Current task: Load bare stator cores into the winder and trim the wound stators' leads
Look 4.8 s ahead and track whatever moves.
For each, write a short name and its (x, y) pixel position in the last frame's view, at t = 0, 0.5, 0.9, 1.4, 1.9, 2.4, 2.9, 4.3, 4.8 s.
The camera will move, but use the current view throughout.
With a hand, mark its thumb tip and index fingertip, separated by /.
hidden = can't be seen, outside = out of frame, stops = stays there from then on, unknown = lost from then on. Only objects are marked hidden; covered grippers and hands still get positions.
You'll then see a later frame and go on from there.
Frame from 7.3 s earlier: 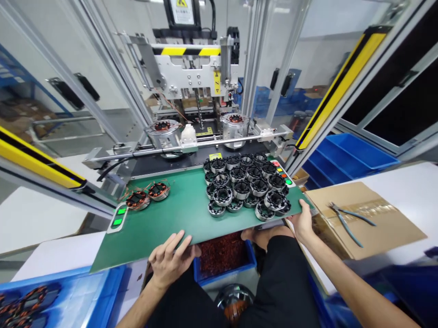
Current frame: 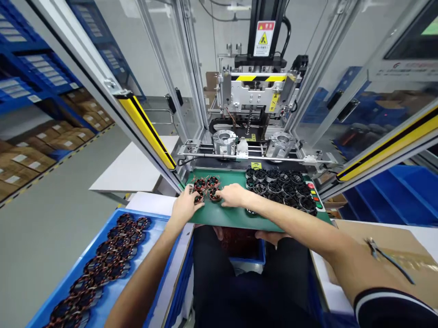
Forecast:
bare stator core: hidden (285, 202) (278, 201) (275, 210) (271, 202) (263, 197) (272, 170) (283, 125) (283, 128)
bare stator core: (262, 203) (262, 203) (258, 202) (259, 219) (253, 209) (250, 208) (240, 205) (213, 193) (215, 194)
left hand: (184, 201)/(180, 198) (236, 207)/(236, 197) (242, 204)/(238, 202) (246, 228)/(235, 228) (244, 219)/(234, 219) (239, 213)/(233, 215) (225, 211)/(226, 211) (200, 199)/(213, 190) (199, 199)/(212, 194)

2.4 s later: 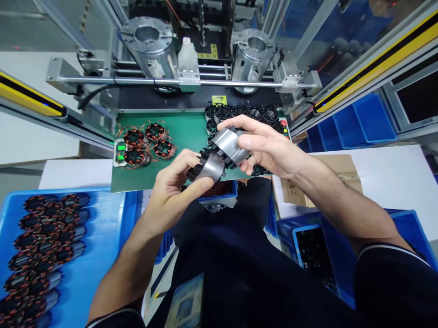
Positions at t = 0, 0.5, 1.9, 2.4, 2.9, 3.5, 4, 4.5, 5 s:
bare stator core: (230, 147) (242, 96) (264, 19) (265, 26) (265, 32) stops
bare stator core: (207, 169) (195, 167) (152, 157) (155, 157) (160, 146) outside outside (149, 16) (149, 16)
left hand: (194, 176)/(186, 180) (176, 174)/(180, 173) (118, 168)/(157, 145) (122, 168)/(157, 151) (145, 156)/(157, 139) (181, 166)/(181, 165) (180, 166)/(178, 167) stops
right hand: (216, 141)/(199, 127) (226, 99)/(216, 76) (238, 49)/(245, 27) (215, 37)/(219, 5) (152, 169)/(138, 154) (134, 42)/(120, 6) (139, 46)/(133, 21) outside (63, 4)/(91, 26)

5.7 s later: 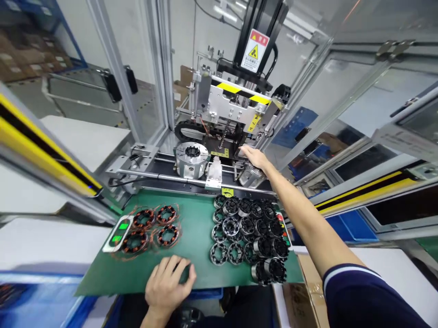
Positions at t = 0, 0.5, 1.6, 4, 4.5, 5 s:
copper-wound stator: (168, 236) (168, 236) (171, 291) outside outside outside
left hand: (171, 259)/(171, 261) (158, 242)/(141, 232) (163, 295)/(156, 270) outside outside outside
right hand: (222, 146)/(221, 151) (270, 181)/(255, 179) (276, 249)/(270, 238) outside outside outside

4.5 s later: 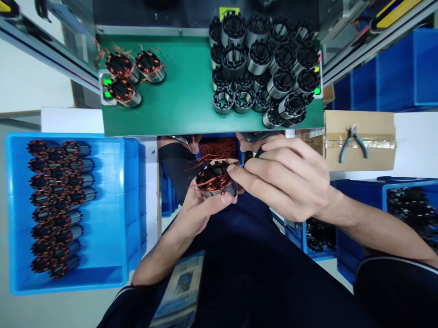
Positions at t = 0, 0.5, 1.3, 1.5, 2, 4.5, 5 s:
copper-wound stator: (216, 179) (204, 179) (201, 167) (200, 164) (208, 161) (220, 161) (201, 162)
left hand: (211, 191)/(217, 168) (218, 184)/(194, 149) unknown
right hand: (225, 181)/(209, 177) (245, 191)/(240, 191) (292, 162)/(295, 179) (264, 182)/(264, 190) (214, 183)/(227, 191) (229, 178)/(226, 183) (225, 182)/(220, 174)

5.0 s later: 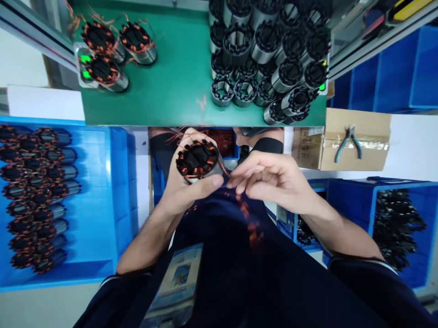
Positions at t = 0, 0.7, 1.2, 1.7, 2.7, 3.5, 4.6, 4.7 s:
copper-wound stator: (199, 161) (220, 188) (211, 206) (208, 191) (224, 184) (227, 191) (236, 199) (233, 205)
left hand: (203, 180)/(187, 144) (231, 202)/(222, 163) (222, 210)/(210, 183) (232, 200)/(205, 170) (211, 181)/(212, 171) (210, 178)/(220, 206) (228, 203)/(234, 201) (228, 213)/(227, 199)
right hand: (226, 187)/(219, 176) (237, 170)/(234, 173) (249, 165)/(253, 161) (232, 194)/(230, 183) (242, 157)/(226, 141) (237, 188)/(244, 200) (240, 210)/(255, 215) (247, 198)/(263, 211)

